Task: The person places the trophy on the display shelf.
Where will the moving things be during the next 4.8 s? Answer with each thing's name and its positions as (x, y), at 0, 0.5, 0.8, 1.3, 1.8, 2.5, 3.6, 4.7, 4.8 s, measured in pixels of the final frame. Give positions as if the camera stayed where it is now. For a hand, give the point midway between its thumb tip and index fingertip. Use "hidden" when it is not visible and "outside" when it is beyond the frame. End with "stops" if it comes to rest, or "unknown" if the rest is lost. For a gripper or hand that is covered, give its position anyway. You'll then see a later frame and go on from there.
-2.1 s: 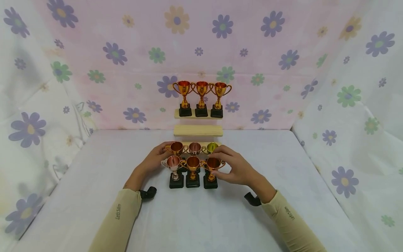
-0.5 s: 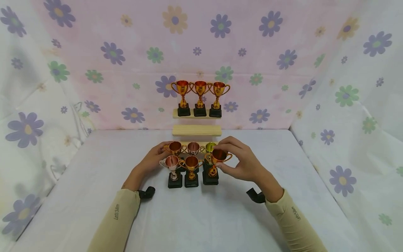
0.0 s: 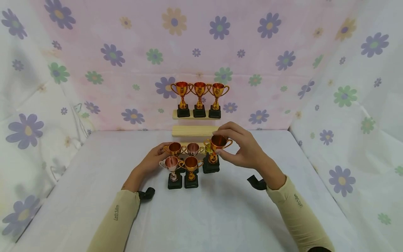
orange-gold trophy with black base: (214, 154) (210, 135) (203, 122) (191, 115) (185, 116) (182, 118) stops
right hand: (210, 143) (205, 123) (197, 109) (185, 102) (179, 104) (175, 107) (174, 108) (196, 113) (199, 116)

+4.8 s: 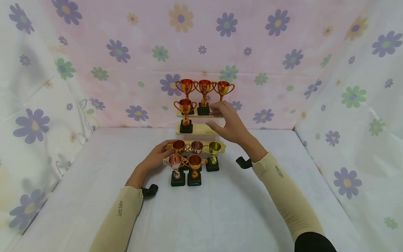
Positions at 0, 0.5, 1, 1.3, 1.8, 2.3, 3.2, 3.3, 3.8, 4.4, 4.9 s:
yellow-gold trophy with black base: (213, 157) (213, 157) (213, 157) (213, 157) (213, 157) (214, 157) (217, 155) (217, 155) (219, 152) (219, 146) (218, 139)
right hand: (203, 115) (214, 126) (214, 137) (212, 142) (208, 148) (208, 151) (210, 149) (211, 149) (213, 145) (214, 138) (213, 131)

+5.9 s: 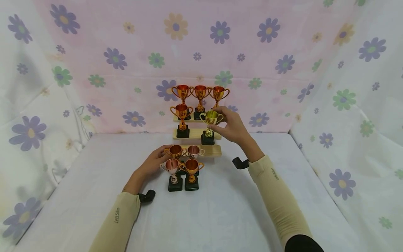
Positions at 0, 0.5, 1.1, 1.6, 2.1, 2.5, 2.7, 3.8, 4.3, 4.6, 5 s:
yellow-gold trophy with black base: (210, 129) (205, 126) (203, 124) (201, 123) stops
right hand: (206, 119) (202, 115) (198, 114) (196, 113) (195, 112) (195, 111) (194, 112) (208, 129) (197, 140) (191, 147) (188, 152)

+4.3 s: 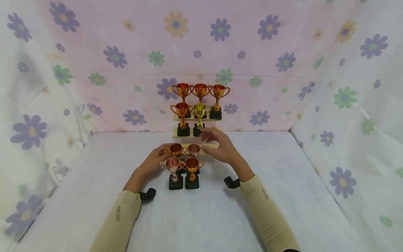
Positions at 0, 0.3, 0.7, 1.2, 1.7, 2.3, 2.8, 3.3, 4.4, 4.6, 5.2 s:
rose-pink trophy with black base: (193, 155) (193, 155) (193, 154) (193, 155) (194, 154) (198, 153) (203, 152) (205, 147) (215, 134) (217, 131) (215, 127)
right hand: (197, 138) (192, 145) (188, 150) (187, 152) (189, 152) (192, 148) (198, 144) (201, 138) (212, 124) (215, 122) (212, 118)

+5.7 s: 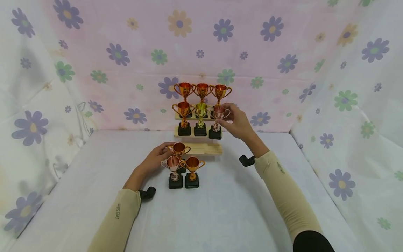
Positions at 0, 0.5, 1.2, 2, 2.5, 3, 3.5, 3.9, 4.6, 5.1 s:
right hand: (214, 114) (214, 113) (213, 112) (224, 120) (224, 129) (215, 135) (198, 147) (190, 158) (185, 165) (185, 166)

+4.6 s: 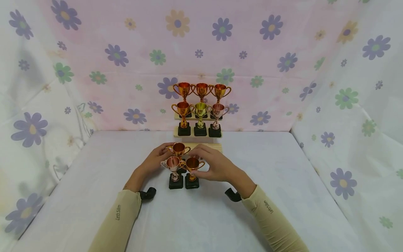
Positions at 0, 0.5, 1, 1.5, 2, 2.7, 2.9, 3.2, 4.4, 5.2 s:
orange-gold trophy with black base: (192, 173) (192, 173) (193, 172) (197, 169) (199, 163) (200, 153) (201, 150) (201, 146) (188, 137) (185, 137)
right hand: (184, 165) (184, 166) (186, 165) (190, 160) (194, 154) (195, 144) (196, 142) (195, 137) (180, 128) (176, 128)

